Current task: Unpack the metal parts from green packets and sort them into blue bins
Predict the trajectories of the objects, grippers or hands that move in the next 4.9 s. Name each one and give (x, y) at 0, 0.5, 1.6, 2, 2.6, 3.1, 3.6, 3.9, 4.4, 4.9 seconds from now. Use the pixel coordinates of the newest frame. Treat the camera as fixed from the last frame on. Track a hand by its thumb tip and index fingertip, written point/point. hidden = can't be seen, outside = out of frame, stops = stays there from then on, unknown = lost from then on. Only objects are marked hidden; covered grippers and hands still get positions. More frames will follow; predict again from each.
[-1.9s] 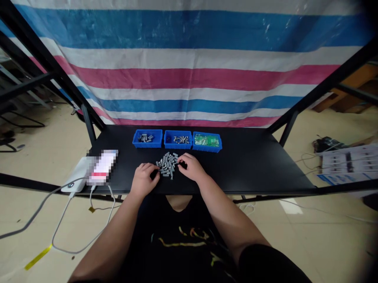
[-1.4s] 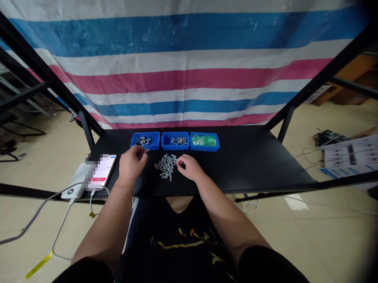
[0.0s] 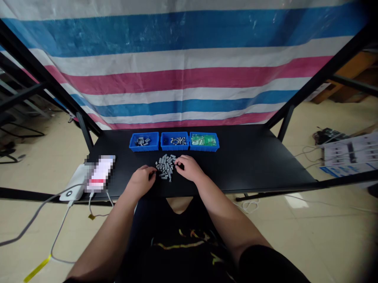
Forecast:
small shiny metal part: hidden (179, 163) (183, 153) (182, 154) hidden hidden hidden hidden hidden hidden
gray metal sleeve: hidden hidden hidden hidden hidden hidden (181, 166) (180, 164) (140, 157) (142, 159)
left hand: (154, 173)/(157, 171) (149, 173)/(151, 171) (152, 167)/(153, 166) (152, 168)/(153, 167) (153, 168)/(155, 165) (155, 168)/(157, 164) (155, 168)/(156, 164) (153, 168)/(155, 164) (152, 167)/(154, 164) (143, 159)/(144, 157)
right hand: (177, 166)/(175, 165) (179, 166)/(177, 165) (186, 157)/(187, 152) (183, 155)/(181, 153) (181, 157)/(182, 158) (177, 165)/(175, 164) (180, 168)/(178, 168) (176, 168)/(176, 167) (173, 161)/(176, 162) (176, 163)/(174, 161)

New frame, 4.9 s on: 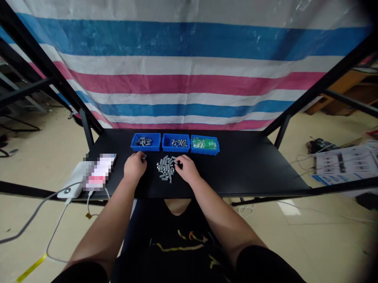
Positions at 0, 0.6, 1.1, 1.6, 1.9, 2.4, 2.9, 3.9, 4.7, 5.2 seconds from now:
gray metal sleeve: hidden (177, 163) (142, 149) (138, 158) (137, 149) (133, 155) (139, 146) hidden hidden hidden
left hand: (144, 160)/(145, 158) (146, 156)/(146, 154) (146, 163)/(147, 161) (140, 158)/(140, 155) (141, 147)/(142, 143) (139, 157)/(133, 149) (142, 147)/(142, 143) (150, 164)/(152, 162) (152, 166)/(154, 164) (154, 166)/(155, 162)
right hand: (177, 165)/(175, 163) (178, 166)/(176, 165) (170, 156)/(172, 156) (177, 161)/(173, 159) (178, 163)/(174, 160) (179, 163)/(173, 160) (179, 164)/(174, 160) (172, 154)/(168, 150) (164, 147)/(162, 142) (176, 165)/(170, 160)

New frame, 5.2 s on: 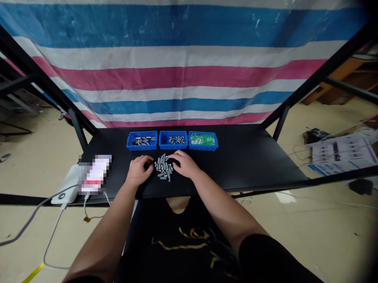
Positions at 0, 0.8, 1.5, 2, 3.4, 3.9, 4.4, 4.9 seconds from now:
gray metal sleeve: (167, 158) (160, 146) hidden hidden hidden hidden hidden hidden
left hand: (152, 165)/(153, 161) (151, 165)/(152, 164) (155, 164)/(157, 161) (155, 163)/(154, 163) (154, 176)/(156, 175) (162, 147)/(164, 141) (154, 169)/(156, 165) (158, 163)/(157, 163)
right hand: (174, 163)/(168, 159) (161, 147)/(162, 146) (169, 161)/(167, 160) (174, 151)/(176, 147) (178, 148)/(178, 142) (173, 176)/(173, 170) (178, 166)/(178, 163) (180, 166)/(180, 167)

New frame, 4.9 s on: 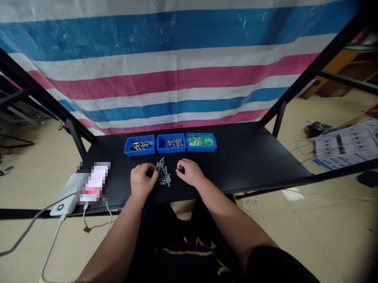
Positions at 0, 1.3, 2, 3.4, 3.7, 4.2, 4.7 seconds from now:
left hand: (156, 168)/(155, 167) (148, 176)/(150, 173) (149, 176)/(152, 175) stops
right hand: (178, 169)/(179, 170) (176, 160)/(178, 154) (172, 176)/(169, 176) (172, 169)/(170, 167) (174, 171)/(173, 172) (168, 165)/(165, 164) (168, 169)/(167, 166)

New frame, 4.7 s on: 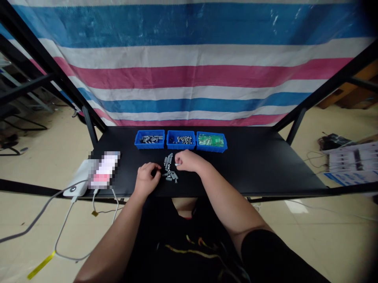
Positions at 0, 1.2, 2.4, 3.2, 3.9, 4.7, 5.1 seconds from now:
right hand: (177, 165)/(176, 162) (177, 164)/(176, 163) (179, 162)/(176, 161) (178, 156)/(180, 155) (174, 159)/(174, 160) (177, 174)/(169, 175) (179, 172)/(177, 171)

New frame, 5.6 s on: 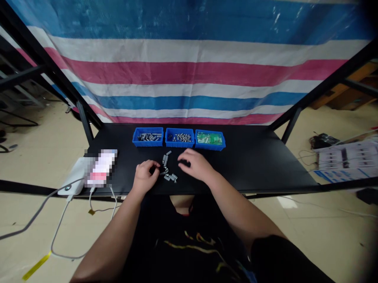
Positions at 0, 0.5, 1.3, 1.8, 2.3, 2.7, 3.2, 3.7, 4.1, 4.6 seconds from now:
gray metal sleeve: (169, 153) (169, 153) (169, 153) (169, 154) (168, 138) hidden hidden hidden hidden hidden
gray metal sleeve: hidden hidden hidden hidden (164, 157) (164, 157) (164, 157) (164, 145) (138, 158) hidden
left hand: (157, 168)/(160, 167) (157, 168)/(159, 167) (156, 168)/(159, 167) (157, 169)/(160, 168) (157, 169)/(160, 168) (157, 168)/(160, 168) (157, 169)/(160, 168) (157, 169)/(160, 168) (153, 166)/(154, 164) (144, 162)/(141, 157)
right hand: (181, 165)/(178, 160) (180, 176)/(179, 177) (178, 169)/(174, 170) (173, 156)/(169, 154) (168, 143)/(165, 137) (178, 168)/(175, 166) (167, 157)/(161, 155) (166, 149)/(164, 145) (170, 166)/(163, 166) (164, 145)/(162, 140)

